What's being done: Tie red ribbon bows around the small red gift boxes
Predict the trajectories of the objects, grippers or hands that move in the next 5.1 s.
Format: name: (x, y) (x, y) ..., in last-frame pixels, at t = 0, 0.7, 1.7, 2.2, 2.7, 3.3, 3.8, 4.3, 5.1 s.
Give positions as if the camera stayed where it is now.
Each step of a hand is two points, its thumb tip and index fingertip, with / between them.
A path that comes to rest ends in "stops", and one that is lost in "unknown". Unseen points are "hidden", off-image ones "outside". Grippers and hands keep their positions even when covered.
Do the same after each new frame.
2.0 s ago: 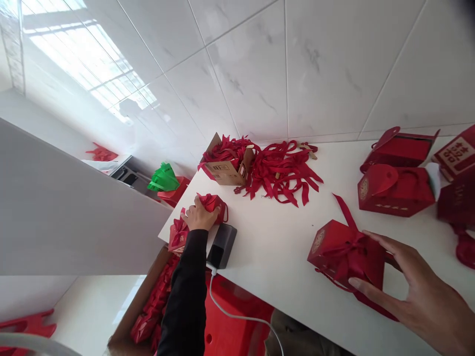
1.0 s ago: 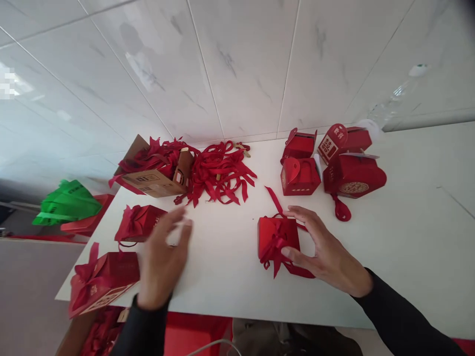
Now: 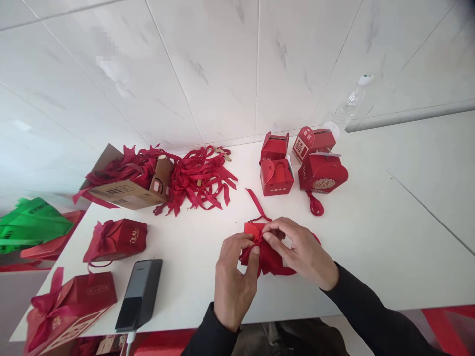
red gift box with red cord handle: (264, 247) (266, 252) (269, 264) (265, 255) (267, 255) (270, 256) (271, 255) (271, 254) (247, 241)
red satin ribbon: (262, 241) (273, 243) (263, 246) (264, 242) (274, 249) (260, 241) (262, 235) (259, 234) (369, 254)
left hand: (253, 248)/(256, 245) (255, 253)/(262, 244) (262, 259)/(264, 258) (255, 257)/(262, 247) (260, 258)/(266, 250) (258, 254)/(265, 247) (261, 248)/(265, 247) (260, 250)/(264, 246) (238, 244)/(227, 230)
right hand: (268, 231)/(265, 235) (286, 228)/(296, 243) (268, 264)/(271, 259) (267, 255)/(275, 259) (289, 247)/(299, 261) (273, 246)/(276, 256) (276, 244)/(274, 245) (276, 242)/(275, 247) (364, 217)/(370, 216)

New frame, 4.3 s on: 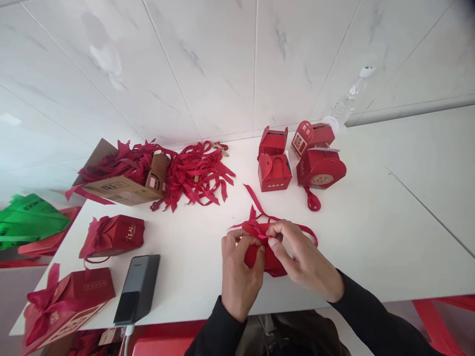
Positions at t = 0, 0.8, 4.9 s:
red gift box with red cord handle: (267, 250) (245, 238) (422, 161)
red satin ribbon: (256, 230) (364, 249) hidden
left hand: (257, 246)/(260, 242) (234, 241)/(224, 226) unknown
right hand: (272, 238)/(271, 243) (361, 212)/(366, 211) unknown

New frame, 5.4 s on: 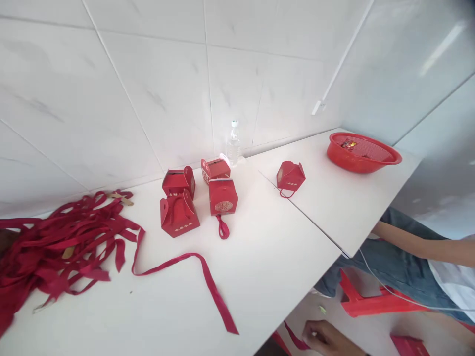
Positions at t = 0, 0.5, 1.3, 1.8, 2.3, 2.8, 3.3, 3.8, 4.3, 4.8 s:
red satin ribbon: hidden (266, 243) (254, 278) (270, 275) (267, 277) (254, 264) (262, 253) (262, 251) (263, 258) (273, 281)
red gift box with rounded flaps and gold emblem: (223, 196) (223, 196) (242, 240) (262, 237) (233, 267) (233, 267) (233, 267) (233, 267) (230, 263) (230, 267)
short looped red ribbon: (223, 228) (223, 228) (223, 228) (211, 224) (198, 224) (183, 232) hidden hidden hidden hidden
long red satin ribbon: (189, 255) (189, 255) (189, 255) (189, 255) (189, 255) (189, 255) (193, 257) (140, 229) stops

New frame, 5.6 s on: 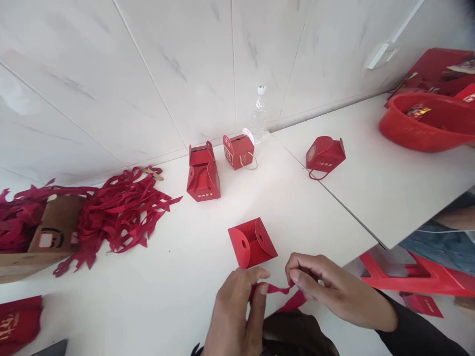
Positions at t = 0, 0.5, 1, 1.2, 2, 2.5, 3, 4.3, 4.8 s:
red satin ribbon: (286, 293) (270, 285) (274, 230) (272, 232) (254, 242) (244, 249) (264, 242) (250, 239) (253, 242)
left hand: (264, 283)/(270, 276) (264, 285)/(267, 282) (240, 247)/(234, 225) (235, 248)/(225, 234) (239, 252)/(232, 239) (224, 251)/(227, 253) (258, 258)/(251, 241) (247, 240)/(247, 258) (253, 245)/(254, 259)
right hand: (285, 274)/(284, 288) (272, 287)/(264, 275) (269, 237)/(270, 219) (281, 230)/(277, 227) (260, 234)/(255, 235) (252, 241)/(249, 238) (268, 245)/(267, 250) (265, 243)/(265, 230) (268, 232)/(266, 234)

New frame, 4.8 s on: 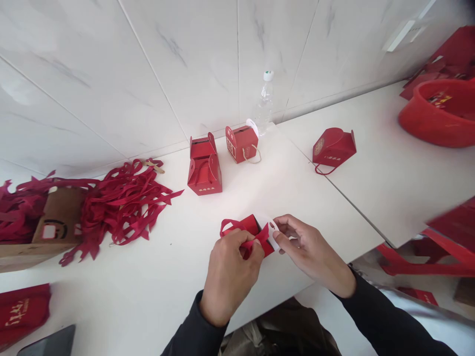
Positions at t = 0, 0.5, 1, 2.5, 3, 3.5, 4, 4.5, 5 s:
red satin ribbon: (256, 238) (258, 236) (259, 237) (251, 239) (248, 244) (252, 227) (248, 209) (258, 238) (252, 233)
red gift box with rounded flaps and gold emblem: (254, 237) (254, 237) (254, 236) (244, 248) (252, 248) stops
left hand: (256, 241)/(257, 256) (257, 240)/(256, 253) (256, 243)/(250, 255) (111, 247)/(127, 241) (163, 251)/(174, 247) (241, 221)/(248, 231) (247, 218)/(243, 251) (241, 236)/(257, 231) (231, 251)/(236, 230)
right hand: (271, 229)/(269, 231) (269, 233)/(266, 229) (269, 234)/(265, 230) (341, 183)/(345, 190) (296, 207)/(291, 212) (272, 199)/(257, 212) (260, 218)/(248, 209) (254, 216)/(242, 221) (272, 203)/(280, 223)

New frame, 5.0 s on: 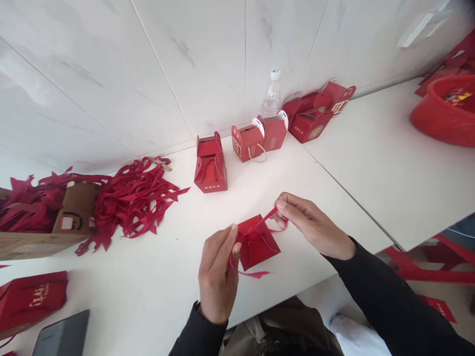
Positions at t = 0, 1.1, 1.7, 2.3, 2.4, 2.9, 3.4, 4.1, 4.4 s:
left hand: (235, 246)/(241, 226) (231, 255)/(229, 238) (223, 232)/(236, 231) (243, 231)/(249, 227) (248, 232)/(251, 224) (252, 235)/(253, 236) (248, 227)/(252, 232) (258, 232)/(263, 231) (250, 228)/(256, 229)
right hand: (277, 200)/(284, 220) (287, 214)/(286, 227) (278, 207)/(275, 214) (268, 225)/(258, 218) (261, 229)/(251, 227) (265, 227)/(250, 222) (275, 226)/(261, 230) (266, 223)/(261, 226) (280, 224)/(270, 230)

